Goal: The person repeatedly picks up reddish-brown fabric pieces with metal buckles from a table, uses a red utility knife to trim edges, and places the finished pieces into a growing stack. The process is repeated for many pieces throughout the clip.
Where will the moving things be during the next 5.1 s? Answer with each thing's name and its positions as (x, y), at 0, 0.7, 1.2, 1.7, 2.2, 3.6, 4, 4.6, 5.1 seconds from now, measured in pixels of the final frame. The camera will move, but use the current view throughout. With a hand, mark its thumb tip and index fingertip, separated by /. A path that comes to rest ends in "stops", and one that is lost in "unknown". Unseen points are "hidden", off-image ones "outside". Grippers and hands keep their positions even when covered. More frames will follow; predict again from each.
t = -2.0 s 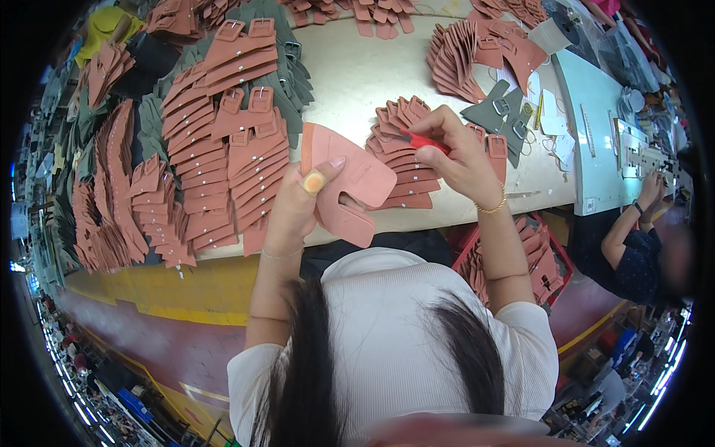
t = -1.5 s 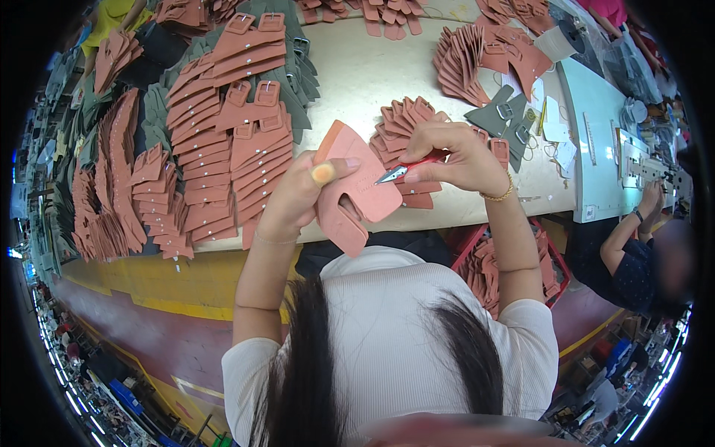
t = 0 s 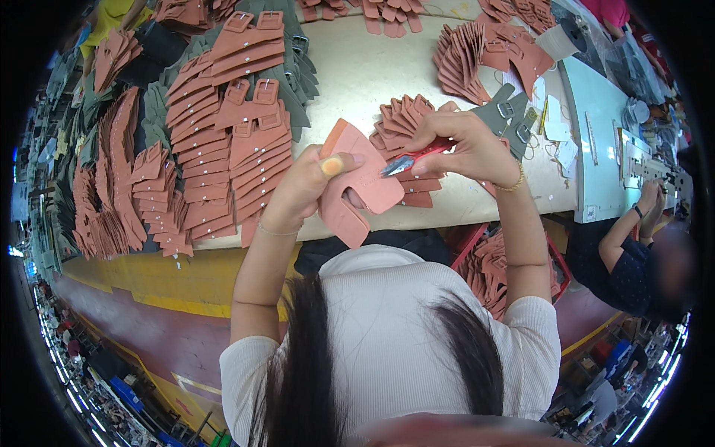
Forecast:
red thread snips: (411, 160) (394, 180) (395, 177) (391, 178) (462, 123) (433, 161) (401, 156) (389, 156) (388, 170)
reddish-brown piece with two buckles: (356, 181) (356, 169) (358, 173) (358, 175) (340, 130) (345, 117) (357, 142) (358, 170) (353, 177)
left hand: (357, 155)/(365, 158) (366, 140)/(371, 146) (368, 139)/(377, 152) (372, 139)/(380, 141) (334, 152)/(342, 134) (345, 122)/(332, 121) (338, 133)/(332, 131) (271, 151)/(274, 142) (255, 143)/(242, 126)
right hand: (415, 173)/(415, 155) (400, 198)/(390, 169) (397, 195)/(388, 171) (395, 193)/(387, 172) (476, 120)/(461, 114) (403, 150)/(408, 160) (389, 144)/(370, 148) (367, 167)/(365, 164) (369, 177)/(375, 179)

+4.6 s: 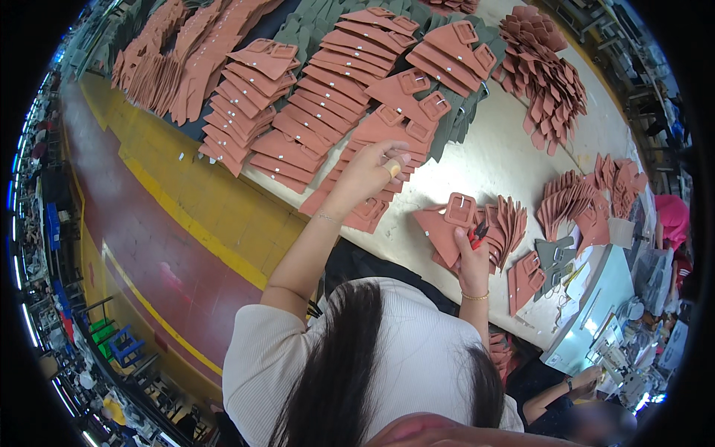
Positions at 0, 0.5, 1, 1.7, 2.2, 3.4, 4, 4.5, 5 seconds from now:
red thread snips: (478, 235) (463, 240) (460, 235) (464, 235) (465, 235) (466, 232) (465, 233) stops
reddish-brown piece with two buckles: (447, 226) (432, 223) stops
left hand: (407, 159)/(407, 150) (397, 139)/(389, 111) (396, 86)/(387, 47) (389, 109)/(368, 77) (371, 123)/(353, 94) (347, 158)/(317, 133) (338, 177)/(310, 153) (333, 183)/(306, 153) (329, 187)/(311, 156)
right hand: (457, 230)/(454, 224) (447, 235)/(446, 238) (444, 234)/(445, 242) (449, 234)/(449, 238) (450, 234)/(450, 239) (449, 233)/(450, 234) (448, 234)/(448, 234) stops

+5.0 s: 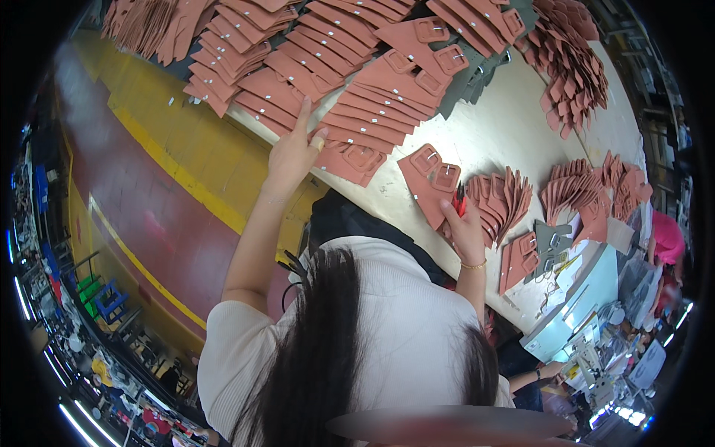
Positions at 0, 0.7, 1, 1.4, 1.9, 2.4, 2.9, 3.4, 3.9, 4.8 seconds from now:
red thread snips: (459, 202) (457, 204) (455, 202) (455, 203) (454, 202) (452, 202) (538, 243) (531, 281) (507, 237) (493, 222)
reddish-brown piece with two buckles: (430, 182) (429, 182) (428, 181) (429, 181) (430, 180) (430, 180) (519, 221) (525, 253) (537, 257) (537, 257)
reddish-brown piece with two buckles: hidden hidden hidden hidden hidden hidden hidden (489, 210) (493, 211) (480, 150)
left hand: (322, 133)/(305, 98) (341, 133)/(366, 94) (358, 130)/(381, 92) (359, 129)/(378, 97) (358, 127)/(375, 100) (359, 129)/(374, 100) (354, 123)/(367, 94) (350, 118)/(366, 90) (353, 119)/(368, 91) (422, 161)/(428, 136)
right hand: (443, 201)/(443, 201) (439, 200)/(440, 205) (439, 201)/(440, 206) (439, 201)/(440, 205) (438, 200)/(438, 205) (438, 201)/(436, 206) (526, 233)/(521, 231) (529, 269)/(526, 268) (491, 236)/(510, 234) (479, 215)/(489, 196)

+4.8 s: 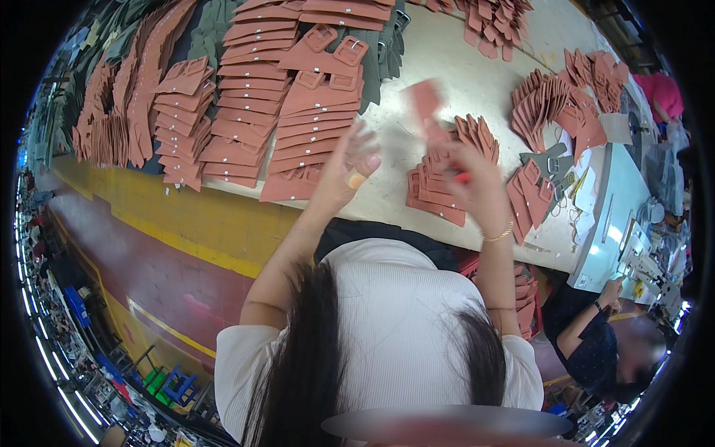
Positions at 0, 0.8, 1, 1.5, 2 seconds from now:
red thread snips: (459, 177) (411, 163) (415, 162) (416, 160) (421, 189)
reddish-brown piece with two buckles: (430, 115) (389, 163) (392, 162) (396, 158) (399, 157)
left hand: (364, 153)/(364, 128) (364, 138)/(393, 125) (373, 139)/(402, 121) (383, 147)/(413, 126) (345, 147)/(410, 132)
right hand: (444, 176)/(442, 154) (402, 170)/(416, 143) (407, 169)/(423, 143) (411, 168)/(427, 145) (417, 180)/(418, 153)

